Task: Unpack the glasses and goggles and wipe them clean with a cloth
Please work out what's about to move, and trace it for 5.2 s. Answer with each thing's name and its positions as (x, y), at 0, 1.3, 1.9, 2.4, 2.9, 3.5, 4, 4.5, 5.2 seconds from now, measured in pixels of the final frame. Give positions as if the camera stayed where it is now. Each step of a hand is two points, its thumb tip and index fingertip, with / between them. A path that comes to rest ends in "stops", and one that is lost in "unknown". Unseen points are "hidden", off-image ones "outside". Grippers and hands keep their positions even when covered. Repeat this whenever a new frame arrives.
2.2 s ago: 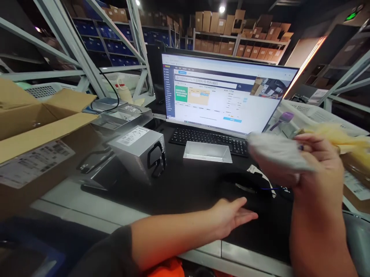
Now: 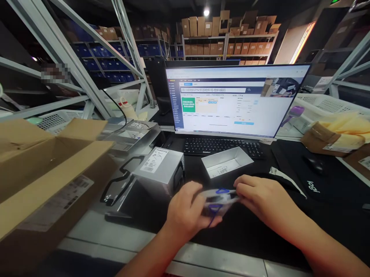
gray pouch with blue drawstring: (219, 202) (223, 189) (253, 168) (226, 189) (243, 226) stops
white translucent protective sleeve: hidden (239, 181) (287, 149) (293, 139) (232, 194) (220, 187) (222, 197) (236, 211) (221, 203)
left hand: (221, 215)/(207, 198) (215, 215)/(201, 178) (217, 207)/(207, 184) (206, 197)/(213, 192) (217, 195)/(208, 166) (215, 198)/(207, 183) (201, 186)/(208, 178) unknown
right hand: (242, 195)/(242, 200) (240, 182)/(238, 181) (291, 153)/(282, 149) (326, 142)/(315, 138) (254, 181)/(248, 177) (251, 180)/(249, 181) (244, 199)/(246, 207) (258, 188)/(270, 193) (244, 213)/(238, 220)

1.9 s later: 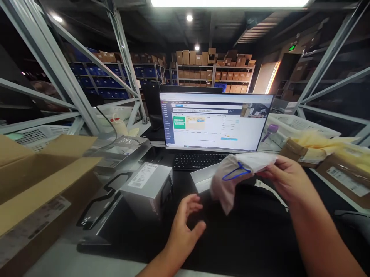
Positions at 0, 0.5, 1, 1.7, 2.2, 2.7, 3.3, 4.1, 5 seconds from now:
gray pouch with blue drawstring: (232, 178) (211, 202) (220, 229) stops
white translucent protective sleeve: (259, 162) (262, 153) (213, 200) (205, 198) (204, 207) (212, 216) (201, 210) (211, 187) (200, 216)
clear safety glasses: hidden hidden hidden hidden hidden hidden hidden (238, 184) (234, 164)
left hand: (203, 222)/(195, 198) (194, 213)/(201, 208) (204, 208)/(196, 180) (202, 212)/(195, 197) (188, 200)/(196, 192) unknown
right hand: (263, 165)/(257, 162) (285, 155)/(280, 152) (234, 191)/(229, 187) (233, 190)/(231, 191) (227, 209)/(228, 216) (237, 196)/(246, 200) (226, 222)/(218, 227) (239, 190)/(240, 194) (258, 160)/(255, 163)

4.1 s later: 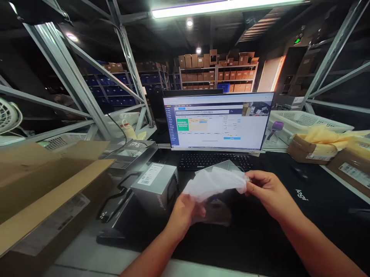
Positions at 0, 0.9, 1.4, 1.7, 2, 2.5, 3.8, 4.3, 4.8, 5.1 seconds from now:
white translucent protective sleeve: (213, 183) (204, 212) (210, 218) stops
clear safety glasses: (237, 179) (234, 161) (213, 185) (221, 184) (229, 181) (220, 176) (224, 172) (235, 182) (228, 184) (229, 183)
left hand: (193, 196)/(199, 192) (177, 226)/(185, 224) (206, 208)/(190, 176) (212, 196)/(213, 191) (226, 202)/(219, 192) (212, 178)/(203, 175) (204, 163)/(209, 170) (216, 187)/(210, 156) (211, 185)/(216, 173) (209, 183)/(215, 173)
right hand: (238, 185)/(239, 189) (256, 157)/(254, 159) (227, 180)/(228, 183) (234, 185)/(236, 187) (248, 178)/(252, 181) (235, 183)/(227, 181) (242, 185)/(230, 181) (261, 163)/(254, 164) (258, 165)/(254, 162) (275, 183)/(285, 187)

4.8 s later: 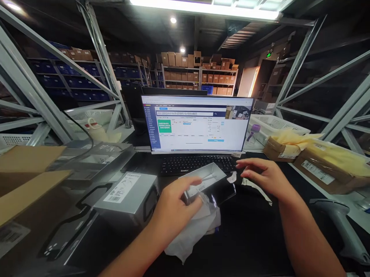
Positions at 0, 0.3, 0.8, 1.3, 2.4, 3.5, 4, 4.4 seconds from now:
clear safety glasses: (214, 192) (215, 191) (210, 185) (206, 187) (207, 181) (212, 182) (214, 182) (212, 184)
off-white cleaning cloth: (256, 189) (256, 189) (256, 182) (265, 158) (221, 169) (226, 186) (229, 186) (224, 190)
left hand: (196, 194)/(201, 181) (194, 193)/(200, 181) (193, 193)/(197, 181) (190, 192)/(195, 181) (198, 190)/(203, 180) (206, 200)/(212, 180) (207, 201)/(211, 181) (207, 198)/(209, 179)
right hand: (242, 170)/(238, 166) (255, 183)/(263, 187) (247, 186)/(254, 189) (262, 162)/(266, 169) (220, 194)/(207, 185) (215, 196)/(231, 202) (217, 196)/(234, 202) (210, 201)/(227, 209)

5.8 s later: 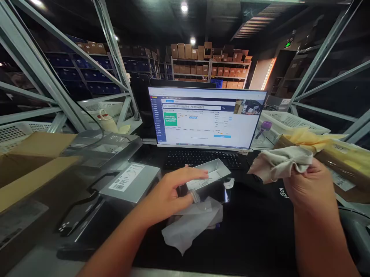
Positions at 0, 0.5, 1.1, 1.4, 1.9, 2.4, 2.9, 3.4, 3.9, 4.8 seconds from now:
clear safety glasses: (212, 194) (213, 207) (214, 208) (209, 209) (207, 176) (217, 182) (220, 180) (218, 180) (226, 184) (221, 175)
off-white cleaning cloth: (280, 163) (233, 214) (231, 218) (222, 213) (235, 183) (227, 200) (237, 189) (219, 199) (222, 211) (241, 189)
left hand: (190, 192)/(209, 178) (201, 199)/(215, 191) (204, 198)/(215, 195) (201, 200)/(211, 198) (191, 184)/(194, 162) (215, 207)/(218, 191) (213, 211)/(224, 200) (214, 199)/(218, 190) (217, 202)/(219, 192) (211, 196)/(218, 194)
right hand: (277, 160)/(277, 158) (238, 216)/(258, 215) (240, 218)/(253, 223) (233, 219)/(241, 228) (233, 186)/(250, 195) (223, 202)/(235, 222) (236, 179)/(260, 186) (208, 203)/(221, 206) (212, 208)/(215, 205) (244, 170)/(240, 171)

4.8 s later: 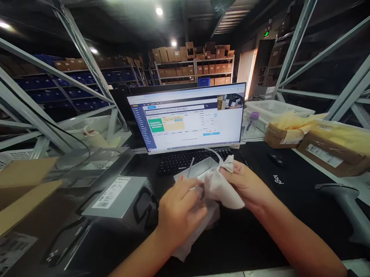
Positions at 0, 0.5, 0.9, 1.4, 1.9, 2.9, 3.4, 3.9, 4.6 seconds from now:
clear safety glasses: (205, 175) (213, 192) (209, 213) (214, 221) (215, 220) (208, 195) (212, 194) (210, 214) (213, 214)
off-white cleaning cloth: (223, 186) (262, 165) (220, 224) (231, 224) (236, 224) (255, 155) (246, 154) (222, 221) (224, 211)
left hand: (199, 198)/(205, 195) (190, 209)/(196, 211) (207, 220)/(202, 228) (206, 219)/(201, 223) (208, 221)/(202, 222) (199, 212)/(189, 206) (203, 212)/(196, 207) (211, 220)/(203, 217) (209, 215)/(201, 213)
right hand: (223, 168)/(223, 168) (254, 171)/(284, 187) (210, 221)/(235, 221) (226, 221)/(251, 219) (228, 227)/(254, 211) (269, 148)/(253, 142) (243, 161)/(256, 169) (220, 222)/(230, 231) (228, 228)/(228, 232)

